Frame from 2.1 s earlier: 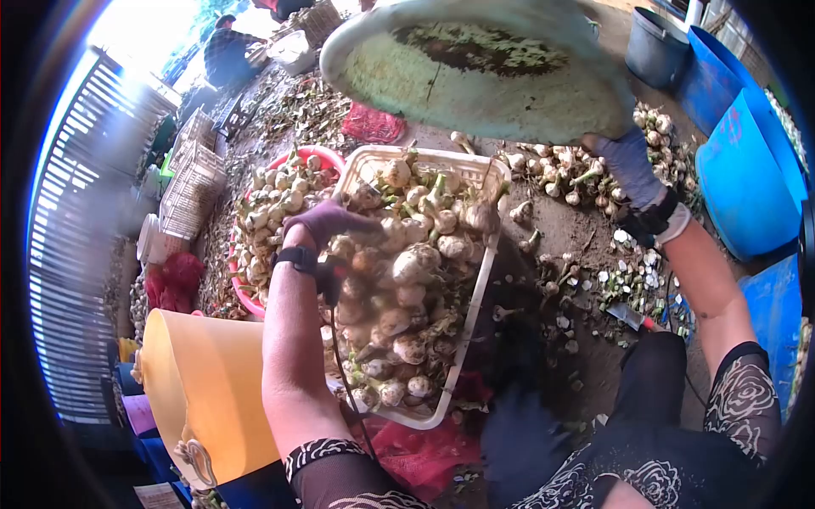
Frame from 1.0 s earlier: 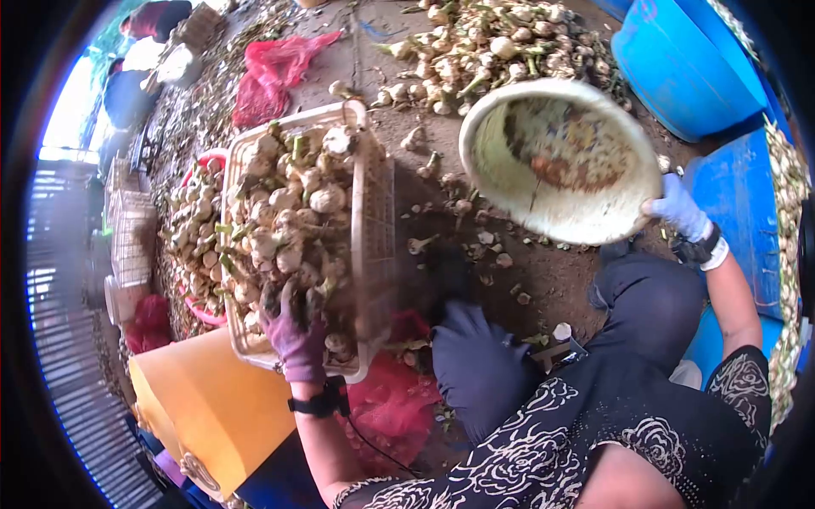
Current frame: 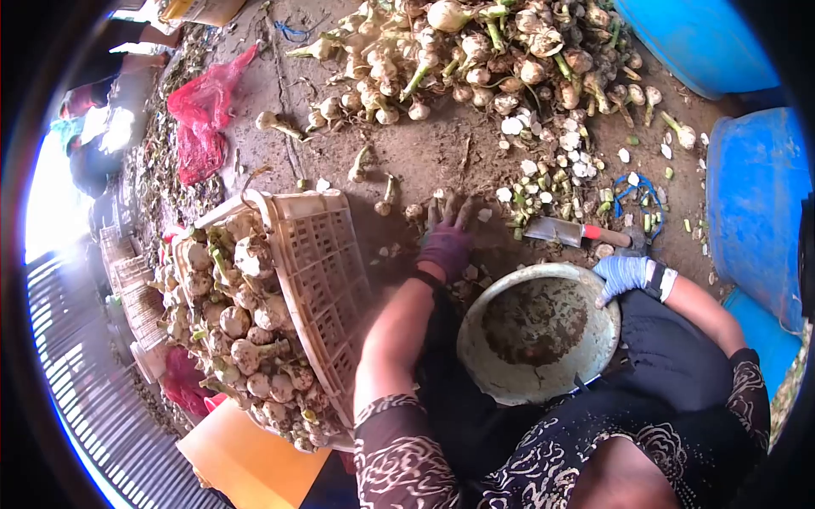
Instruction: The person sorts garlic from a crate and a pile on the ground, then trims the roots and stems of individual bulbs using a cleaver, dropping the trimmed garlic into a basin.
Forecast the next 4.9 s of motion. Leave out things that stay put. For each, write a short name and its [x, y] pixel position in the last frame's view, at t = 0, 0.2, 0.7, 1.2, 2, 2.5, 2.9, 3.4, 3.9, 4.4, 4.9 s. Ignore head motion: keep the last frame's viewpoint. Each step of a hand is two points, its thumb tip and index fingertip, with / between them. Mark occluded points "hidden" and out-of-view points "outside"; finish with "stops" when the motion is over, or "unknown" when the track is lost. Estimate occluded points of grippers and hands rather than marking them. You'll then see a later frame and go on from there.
red-handled cleaver: [576, 233] [576, 233] [574, 233] [572, 230] [556, 161] [523, 200] [481, 271] [504, 219] [502, 278] [524, 210] [525, 185]
garlic bulb: hidden hidden hidden hidden [384, 184] [451, 211] [490, 222] [521, 247] [517, 230] [536, 240] [504, 236]
left hand: [472, 254]/[482, 216] [456, 247]/[447, 214] [400, 299]/[378, 288] [377, 210]/[356, 193] [369, 191]/[394, 176] [453, 218]/[464, 214] [506, 250]/[499, 229] [539, 274]/[538, 258] [544, 261]/[534, 232] [551, 264]/[539, 218] [512, 221]/[515, 219]
right hand: [598, 308]/[593, 290] [599, 307]/[591, 290] [607, 235]/[612, 211] [602, 235]/[604, 222] [576, 196]/[578, 186] [545, 228]/[558, 213] [552, 247]/[549, 226] [556, 222]/[557, 212] [561, 248]/[564, 237] [541, 247]/[556, 232] [536, 228]/[549, 226]

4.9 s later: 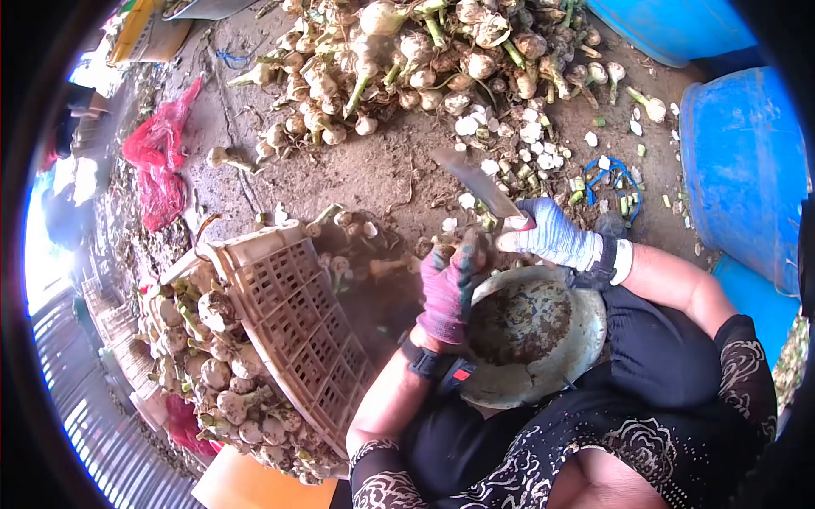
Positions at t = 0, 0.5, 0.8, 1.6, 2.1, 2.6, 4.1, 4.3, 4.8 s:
red-handled cleaver: [486, 190] [509, 202] [517, 201] [554, 192] [608, 199] [641, 177] [627, 187] [638, 148] [594, 169]
garlic bulb: [466, 256] [486, 302] [426, 325] [208, 386] hidden hidden hidden hidden hidden
garlic bulb: hidden hidden hidden hidden hidden hidden [563, 188] [573, 167] [551, 210]
left hand: [472, 239]/[476, 234] [498, 311]/[500, 299] [351, 268]/[343, 255] [220, 358]/[192, 352] [382, 144]/[333, 94] [461, 96]/[435, 78] [598, 157]/[594, 157] [589, 144]/[615, 138] [585, 194]/[587, 191]
right hand: [500, 242]/[515, 236] [528, 229]/[543, 220] [535, 227]/[547, 214] [568, 216]/[574, 205] [615, 231]/[626, 222] [642, 200]/[654, 202] [632, 213]/[633, 212] [639, 203]/[637, 208] [614, 219]/[615, 215]

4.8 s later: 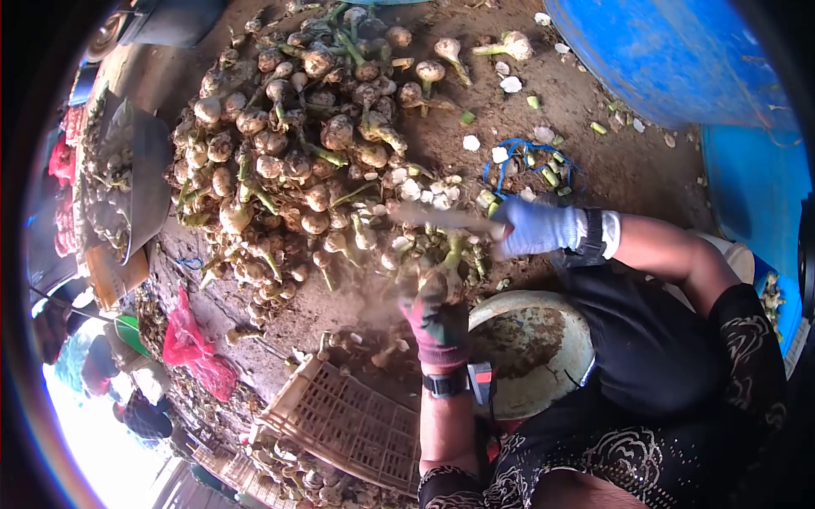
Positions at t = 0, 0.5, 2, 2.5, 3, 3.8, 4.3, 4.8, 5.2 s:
red-handled cleaver: [452, 220] [470, 221] [467, 206] [467, 236] [476, 227] [449, 291] [473, 250] [488, 225] [468, 203]
garlic bulb: [439, 282] [505, 369] stops
garlic bulb: hidden [366, 239] [437, 252] [433, 269] [492, 355] stops
garlic bulb: [335, 242] [335, 242] [335, 242] [335, 242] [329, 241] [447, 262] [451, 269] [484, 297] [423, 252]
left hand: [434, 281]/[443, 265] [356, 224]/[375, 229] [410, 252]/[447, 236] [446, 260]/[439, 243] [355, 240]/[324, 242] [450, 293]/[462, 281] [467, 288]/[461, 267] [491, 317]/[488, 285] [408, 265]/[427, 225]
right hand: [500, 256]/[505, 244] [511, 254]/[517, 238] [500, 259]/[506, 236] [505, 260]/[509, 250] [517, 252]/[524, 236] [505, 267]/[501, 252] [517, 246]/[512, 235] [533, 225]/[533, 216] [497, 259]/[498, 236]

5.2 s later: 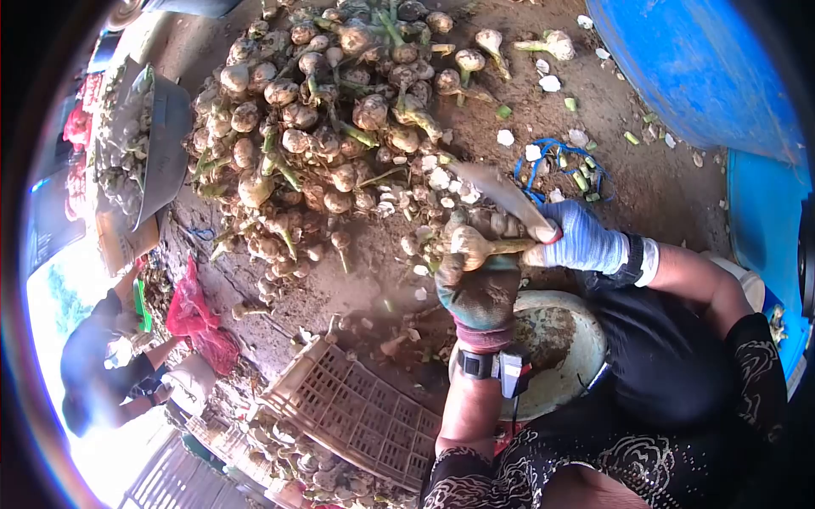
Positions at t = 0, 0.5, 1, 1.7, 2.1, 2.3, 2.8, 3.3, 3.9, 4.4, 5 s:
red-handled cleaver: [504, 199] [504, 238] [505, 227] [472, 283] [505, 192] [501, 179] [521, 255] [511, 211] [470, 280] [518, 216] [512, 217]
garlic bulb: [466, 247] [470, 265] [516, 309] [516, 309] [516, 309] [516, 309] [516, 309] [516, 309] [516, 309] hidden hidden
garlic bulb: [340, 239] [340, 239] [336, 237] [469, 255] [444, 234] [460, 242] [511, 327] [518, 330] [518, 330] hidden hidden
garlic bulb: [337, 201] [337, 201] [337, 201] [337, 201] [337, 201] [337, 201] [337, 201] [385, 209] [461, 249] [516, 296] [479, 249]
left hand: [440, 258]/[464, 217] [471, 258]/[466, 246] [348, 231]/[332, 237] [480, 285]/[466, 269] [427, 238]/[458, 208] [437, 238]/[461, 210] [472, 288]/[485, 266] [397, 214]/[377, 198] [447, 277]/[450, 266] [523, 312]/[505, 264] [453, 253]/[460, 223]
right hand: [528, 259]/[530, 236] [539, 261]/[546, 252] [546, 252]/[548, 237] [529, 260]/[523, 248] [531, 251]/[537, 233] [524, 243]/[526, 224] [547, 269]/[545, 258] [544, 246]/[549, 231] [534, 257]/[528, 244] [563, 224]/[563, 216] [538, 240]/[543, 234]

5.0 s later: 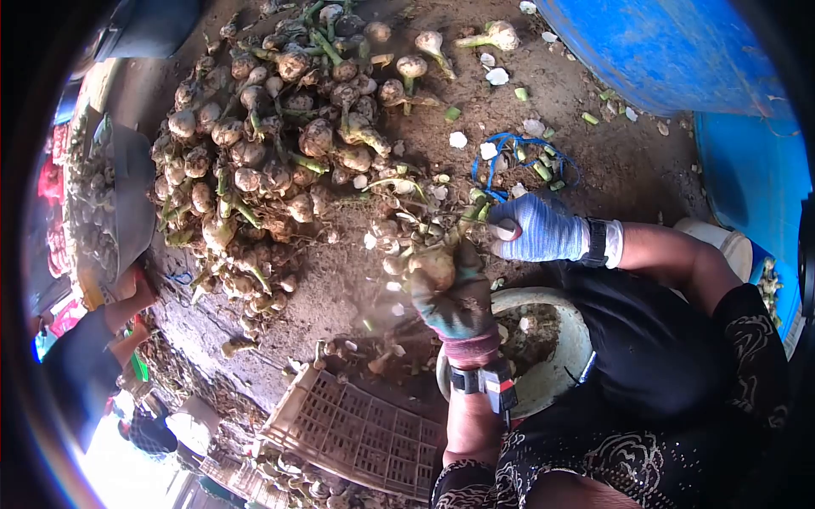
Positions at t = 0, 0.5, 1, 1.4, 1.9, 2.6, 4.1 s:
red-handled cleaver: [469, 224] [478, 214] [465, 219] [444, 293] [455, 299] [450, 219] [502, 195]
garlic bulb: [432, 268] [519, 315] [519, 315] [519, 315] hidden hidden hidden
garlic bulb: hidden [384, 236] [391, 253] [439, 264] [450, 266] [479, 261] hidden
left hand: [412, 272]/[417, 239] [403, 252]/[377, 231] [378, 246]/[388, 233] [446, 286]/[442, 273] [472, 286]/[458, 277] [507, 273]/[463, 241] [369, 303]/[347, 297]
right hand: [499, 244]/[504, 236] [521, 239]/[518, 228] [505, 236]/[503, 226] [507, 260]/[497, 252] [512, 268]/[504, 254] [490, 269]/[501, 244] [532, 221]/[531, 210]

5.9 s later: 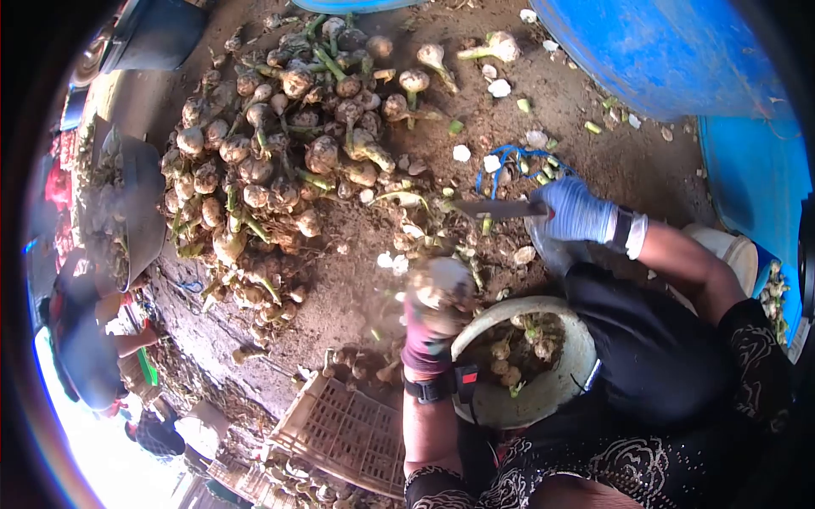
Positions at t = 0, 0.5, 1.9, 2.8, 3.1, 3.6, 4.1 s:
red-handled cleaver: [497, 207] [468, 229] hidden [469, 200] [470, 212] [510, 201] [478, 218]
garlic bulb: hidden hidden hidden [467, 284] [418, 341] hidden hidden
left hand: [444, 293]/[453, 274] [409, 274]/[425, 274] [381, 282]/[352, 262] [480, 287]/[467, 259] [437, 356]/[419, 321] [269, 290]/[235, 294] [342, 278]/[317, 269]
right hand: [544, 225]/[540, 216] [513, 250]/[515, 246] [503, 247]/[499, 229] [501, 248]/[483, 227] [505, 258]/[501, 243] [533, 243]/[526, 225] [511, 257]/[510, 247]

